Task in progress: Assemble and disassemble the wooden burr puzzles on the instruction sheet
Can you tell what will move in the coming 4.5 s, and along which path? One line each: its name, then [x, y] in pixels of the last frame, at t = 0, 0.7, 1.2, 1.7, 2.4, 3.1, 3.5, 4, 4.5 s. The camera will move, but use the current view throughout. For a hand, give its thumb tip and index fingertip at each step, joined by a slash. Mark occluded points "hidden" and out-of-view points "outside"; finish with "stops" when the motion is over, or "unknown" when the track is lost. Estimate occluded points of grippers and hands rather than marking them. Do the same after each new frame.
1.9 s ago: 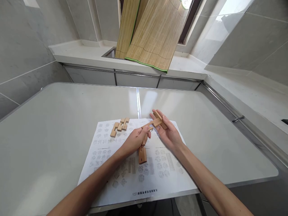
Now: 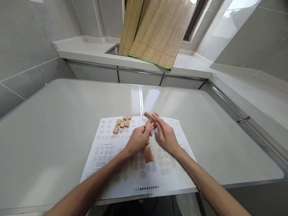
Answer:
brown notched wooden slat: [150, 122] [150, 121] [140, 113] [130, 107] [147, 116] [147, 117] [153, 121] [152, 122] [154, 124]
brown slotted wooden slat: [151, 117] [152, 118] [141, 110] [131, 104] [147, 112] [147, 113] [154, 117] [154, 119] [155, 124]
brown C-notched wooden slat: [148, 152] [148, 152] [148, 152] [149, 125] [157, 117] [159, 116] [155, 116] [152, 116] [151, 120]
left hand: [151, 124]/[151, 137] [154, 124]/[151, 138] [141, 116]/[144, 128] [131, 109]/[138, 117] [145, 117]/[148, 127] [146, 119]/[143, 131] [151, 124]/[145, 135] [150, 125]/[143, 135] [151, 126]/[140, 139]
right hand: [157, 123]/[151, 115] [156, 124]/[152, 115] [156, 126]/[155, 127] [155, 126]/[155, 134] [160, 120]/[157, 125] [162, 118]/[160, 126] [158, 120]/[155, 126] [157, 122]/[156, 129] [156, 127]/[152, 131]

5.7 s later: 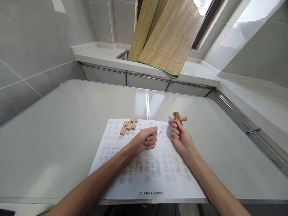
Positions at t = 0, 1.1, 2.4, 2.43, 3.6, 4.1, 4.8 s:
pale notched wooden block: [135, 124] [136, 125] [148, 139] [148, 139] [149, 132] [146, 139] [145, 133]
pale notched wooden block: [130, 124] [132, 126] [143, 139] [143, 139] [141, 134] [146, 139] [145, 136]
left hand: [159, 128]/[149, 138] [140, 139]/[141, 121] [157, 149]/[155, 131] [155, 150]/[153, 130] [145, 146]/[145, 128] [149, 153]/[149, 133] [149, 150]/[148, 131]
right hand: [176, 120]/[178, 124] [162, 129]/[163, 132] [159, 131]/[159, 134] [158, 131]/[158, 135] [153, 139]/[151, 133] [152, 140]/[152, 138] [154, 134]/[152, 133]

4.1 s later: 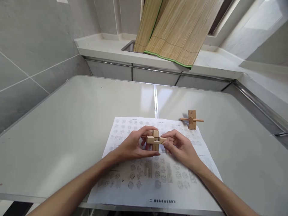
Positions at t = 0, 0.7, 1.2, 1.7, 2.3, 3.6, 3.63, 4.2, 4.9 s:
pale notched wooden block: [156, 140] [154, 134] [147, 125] [144, 123] [145, 123] [152, 133] [151, 133] [153, 134] [154, 137]
pale notched wooden block: [156, 141] [155, 137] [148, 127] [145, 126] [146, 125] [151, 136] [151, 136] [154, 137] [154, 137]
pale notched wooden block: [149, 141] [149, 141] [149, 141] [149, 141] [155, 137] [154, 135] [154, 135] [156, 137] [155, 139]
left hand: [160, 157]/[159, 133] [160, 154]/[158, 131] [153, 139]/[148, 122] [151, 136]/[146, 121] [151, 134]/[147, 121] [153, 144]/[153, 128] [153, 144]/[153, 128] [155, 145]/[157, 126] [155, 148]/[162, 128]
right hand: [163, 141]/[162, 139] [165, 135]/[163, 133] [164, 134]/[163, 133] [150, 149]/[148, 140] [156, 138]/[152, 137] [160, 138]/[155, 132] [160, 139]/[155, 133] [161, 140]/[157, 134] [161, 136]/[162, 143]

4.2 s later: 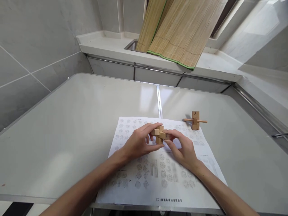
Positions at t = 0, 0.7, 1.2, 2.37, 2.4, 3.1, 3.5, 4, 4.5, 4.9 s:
pale notched wooden block: [159, 133] [161, 136] [168, 122] [179, 117] stops
pale notched wooden block: [160, 136] [161, 137] [168, 122] [179, 117] stops
pale notched wooden block: [163, 136] [162, 138] [168, 122] [179, 117] stops
left hand: [162, 145]/[164, 126] [163, 147]/[170, 128] [153, 127]/[149, 117] [133, 112]/[131, 112] [133, 112]/[131, 112] [121, 163]/[118, 159] [111, 161]/[111, 156] [110, 158]/[109, 153] [111, 157]/[110, 153] [111, 155]/[110, 153]
right hand: [167, 139]/[164, 134] [168, 136]/[169, 142] [174, 124]/[175, 132] [164, 134]/[165, 138] [163, 135]/[164, 139] [165, 146]/[165, 149] [201, 173]/[206, 183] [195, 171]/[209, 184] [195, 171]/[209, 185] [196, 163]/[203, 172]

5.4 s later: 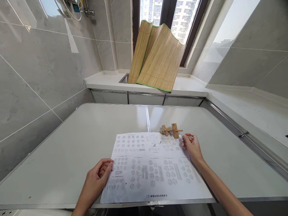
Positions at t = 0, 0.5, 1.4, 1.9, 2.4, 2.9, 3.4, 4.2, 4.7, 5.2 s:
brown notched wooden slat: [174, 131] [174, 131] [174, 131] [174, 131] [174, 131] [174, 131] [174, 131] [179, 131] [168, 140] [160, 146]
brown slotted wooden slat: [177, 131] [177, 131] [177, 131] [177, 131] [177, 131] [177, 131] [177, 131] [182, 133] [173, 142] [164, 147]
brown C-notched wooden slat: [175, 131] [175, 131] [175, 131] [175, 131] [175, 131] [175, 131] [175, 131] [183, 130] [172, 137] [164, 144]
left hand: [113, 164]/[113, 164] [112, 161]/[111, 162] [118, 137]/[117, 134] [118, 138]/[117, 135] [117, 138]/[117, 135] [117, 137]/[119, 135] [118, 137]/[117, 135] [119, 137]/[118, 137] [147, 143]/[146, 136] [168, 155]/[167, 135]
right hand: [183, 135]/[186, 135] [182, 133]/[183, 135] [183, 131]/[183, 133] [183, 131]/[184, 133] [184, 131]/[184, 134] [184, 131]/[185, 133] [185, 129]/[185, 128] [188, 128]/[191, 136] [178, 136]/[175, 137] [172, 142]/[169, 143]

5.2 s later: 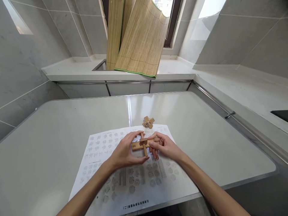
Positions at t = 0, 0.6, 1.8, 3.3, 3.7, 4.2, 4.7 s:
brown notched wooden slat: [141, 145] [141, 147] [143, 146] [140, 142] [143, 147] [129, 136] [134, 152]
brown slotted wooden slat: [144, 146] [144, 149] [145, 147] [146, 144] [148, 148] [158, 140] [150, 146]
brown C-notched wooden slat: [144, 143] [145, 142] [136, 138] [133, 150] stops
left hand: [147, 157]/[146, 133] [144, 159]/[144, 134] [140, 141]/[143, 144] [139, 140]/[139, 142] [143, 145]/[141, 148] [128, 133]/[127, 139] [135, 143]/[133, 143]
right hand: [150, 142]/[149, 141] [147, 143]/[148, 145] [145, 156]/[146, 132] [145, 159]/[144, 131] [146, 161]/[143, 135] [151, 153]/[153, 131] [146, 162]/[145, 136]

